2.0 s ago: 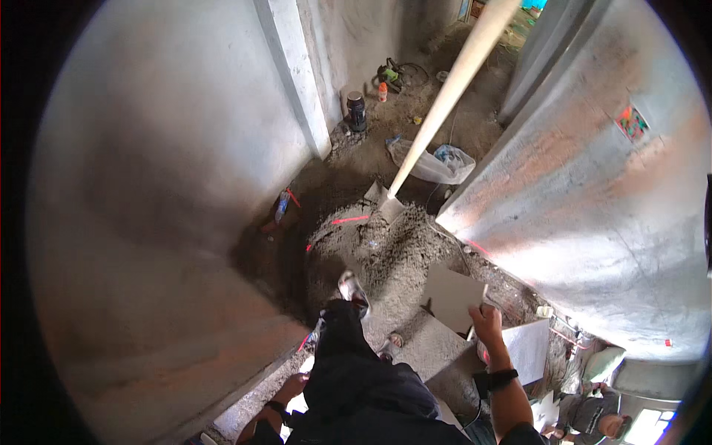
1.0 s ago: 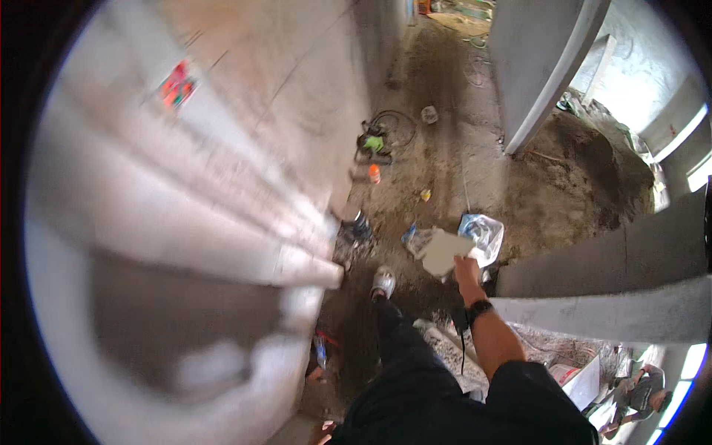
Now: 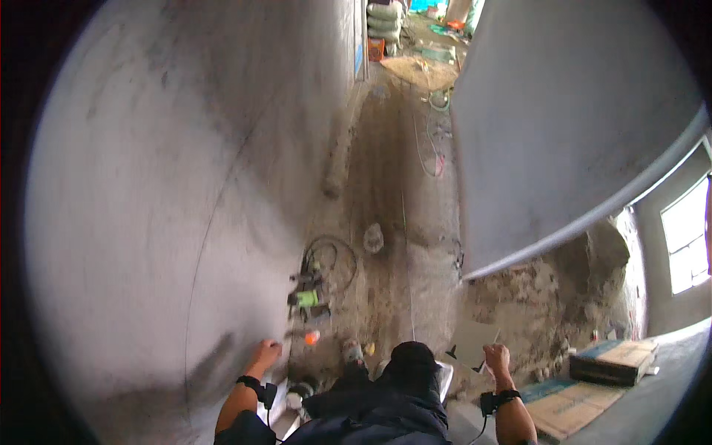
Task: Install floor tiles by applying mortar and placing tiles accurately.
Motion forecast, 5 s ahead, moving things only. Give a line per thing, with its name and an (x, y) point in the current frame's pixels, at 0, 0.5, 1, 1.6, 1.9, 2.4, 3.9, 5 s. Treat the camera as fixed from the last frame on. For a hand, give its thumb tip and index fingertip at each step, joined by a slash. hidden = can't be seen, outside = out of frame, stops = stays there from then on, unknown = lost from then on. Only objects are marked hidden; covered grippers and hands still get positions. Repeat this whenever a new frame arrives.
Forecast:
beige cut floor tile: (472, 344) (460, 180) (443, 94) (429, 51) (427, 40) (443, 33) (429, 8) outside
left hand: (277, 349)/(275, 353) (325, 348)/(318, 356) (337, 210)/(340, 217) (335, 45)/(339, 48) (356, 45)/(354, 47) (377, 23)/(376, 24) (411, 25)/(409, 25) outside
right hand: (481, 344)/(486, 348) (474, 179)/(478, 185) (451, 89)/(456, 93) (435, 47)/(440, 51) (434, 36)/(439, 39) (448, 31)/(452, 34) (430, 6)/(432, 7) outside

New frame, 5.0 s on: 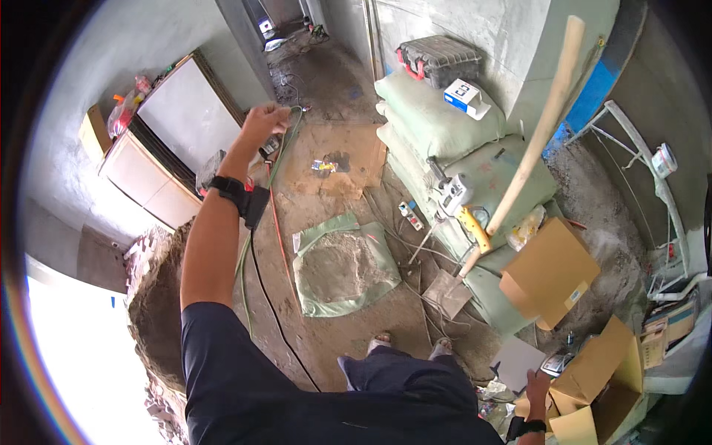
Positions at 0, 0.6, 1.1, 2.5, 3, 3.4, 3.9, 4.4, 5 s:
beige cut floor tile: (517, 364) (530, 363) (527, 352) (501, 227) (514, 158) (521, 175) (311, 288) (487, 256) (528, 317)
left hand: (281, 111)/(281, 120) (249, 274)/(245, 281) (155, 308)/(156, 312) (329, 277)/(325, 278) (333, 299)/(330, 299) (343, 306)/(339, 306) (388, 314)/(386, 309) (318, 362)/(315, 359) (282, 255)/(277, 248)
right hand: (530, 372)/(533, 377) (544, 366)/(548, 370) (543, 356)/(550, 361) (541, 221)/(543, 227) (554, 114)/(540, 119) (542, 119)/(533, 124) (341, 265)/(348, 272) (562, 249)/(553, 240) (579, 310)/(573, 310)

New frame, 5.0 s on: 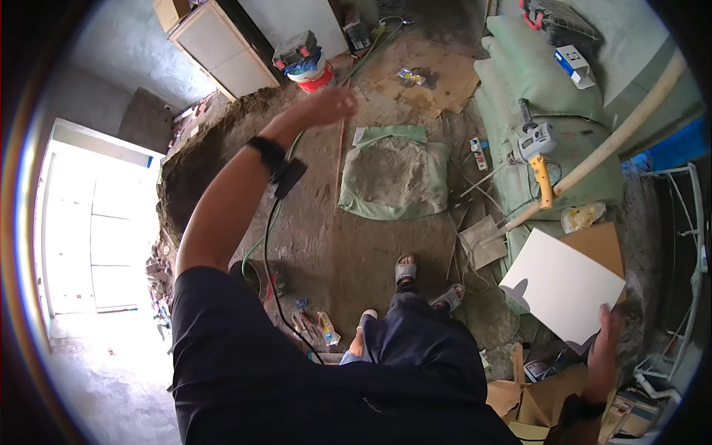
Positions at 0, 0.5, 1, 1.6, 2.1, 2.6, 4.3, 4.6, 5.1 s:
beige cut floor tile: (562, 288) (554, 317) (529, 333) (524, 342) (523, 340) (521, 341) (517, 339) (515, 338) (511, 341)
left hand: (351, 115)/(348, 110) (282, 126)/(282, 121) (333, 232)/(331, 226) (328, 243)/(325, 238) (338, 243)/(336, 238) (343, 253)/(339, 248) (355, 258)/(351, 253) (356, 258)/(353, 255) (361, 260)/(357, 256)
right hand: (610, 307)/(601, 306) (573, 331)/(573, 341) (540, 342)/(544, 352) (534, 353)/(536, 362) (531, 351)/(534, 360) (528, 351)/(531, 360) (524, 348)/(526, 356) (521, 349)/(523, 357) (517, 351)/(519, 358)

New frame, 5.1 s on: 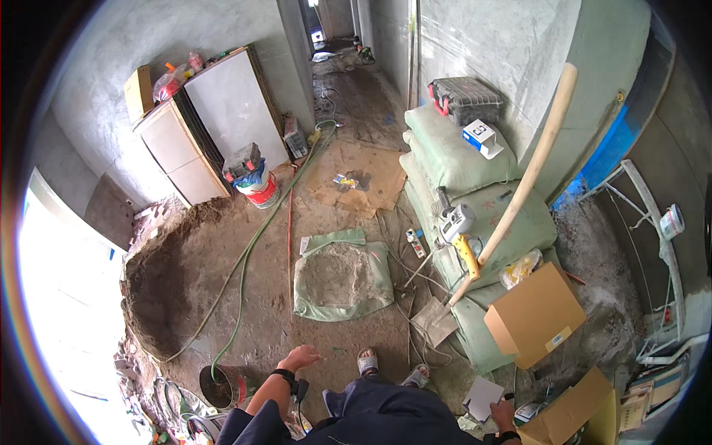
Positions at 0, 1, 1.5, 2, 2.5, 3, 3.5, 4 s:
beige cut floor tile: (483, 398) (485, 388) (461, 341) (437, 328) (438, 325) (434, 321) stops
left hand: (320, 358)/(317, 355) (327, 345)/(326, 347) (378, 320)/(381, 317) (385, 325)/(391, 321) (383, 319)/(389, 311) (398, 337)/(398, 308) (380, 309)/(397, 306) (393, 319)/(396, 308)
right hand: (491, 404)/(497, 410) (493, 395)/(498, 401) (494, 361)/(487, 365) (481, 352)/(476, 345) (482, 350)/(475, 347) (478, 353)/(471, 352) stops

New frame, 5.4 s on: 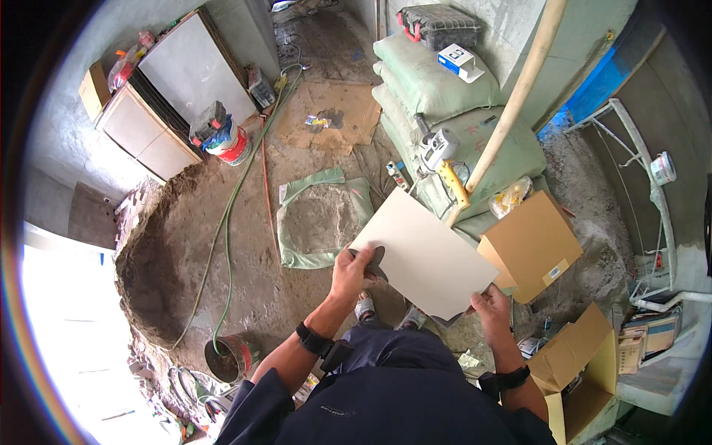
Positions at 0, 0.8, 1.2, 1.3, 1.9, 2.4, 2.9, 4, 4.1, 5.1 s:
beige cut floor tile: (423, 256) (429, 256) (431, 258) (432, 257) (462, 279) (482, 331) (478, 331) stops
left hand: (375, 249)/(376, 246) (383, 262)/(382, 244) (360, 246)/(378, 246) (364, 248)/(380, 246) (332, 289)/(328, 287) (308, 320)/(307, 316) (312, 304)/(310, 306) stops
right hand: (474, 293)/(471, 286) (481, 292)/(476, 289) (482, 292)/(477, 282) (483, 293)/(479, 279) (487, 305)/(490, 291) (492, 334)/(501, 330) (489, 340)/(495, 338) stops

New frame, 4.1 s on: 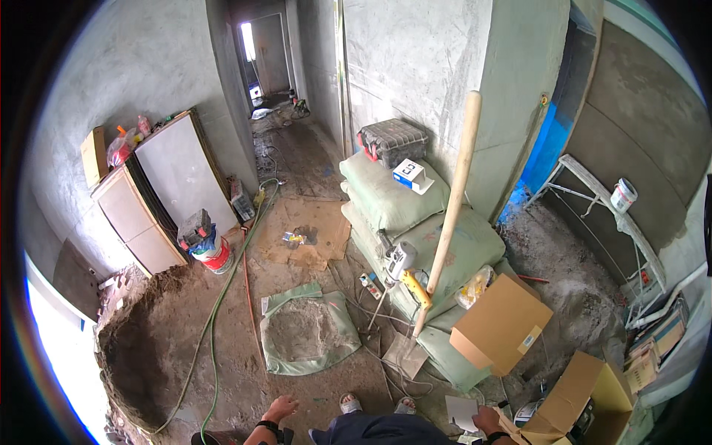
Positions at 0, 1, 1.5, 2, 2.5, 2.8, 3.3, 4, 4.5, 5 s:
beige cut floor tile: (462, 413) (462, 410) (469, 408) (471, 408) (468, 408) (469, 409) (465, 407) (442, 370) (452, 393) (449, 391)
left hand: (297, 404)/(293, 406) (298, 404)/(296, 405) (252, 319)/(249, 318) (224, 211)/(224, 217) (246, 241)/(244, 247) (243, 245)/(241, 250) (253, 236)/(250, 241) (441, 219)/(438, 221) (368, 204)/(367, 208) (376, 206)/(375, 211)
right hand: (475, 417)/(480, 415) (474, 415)/(480, 412) (480, 413)/(488, 409) (485, 413)/(493, 408) (482, 414)/(490, 409) (483, 413)/(490, 408) (479, 411)/(487, 407) (460, 376)/(466, 373) (466, 396)/(471, 393) (464, 394)/(470, 392)

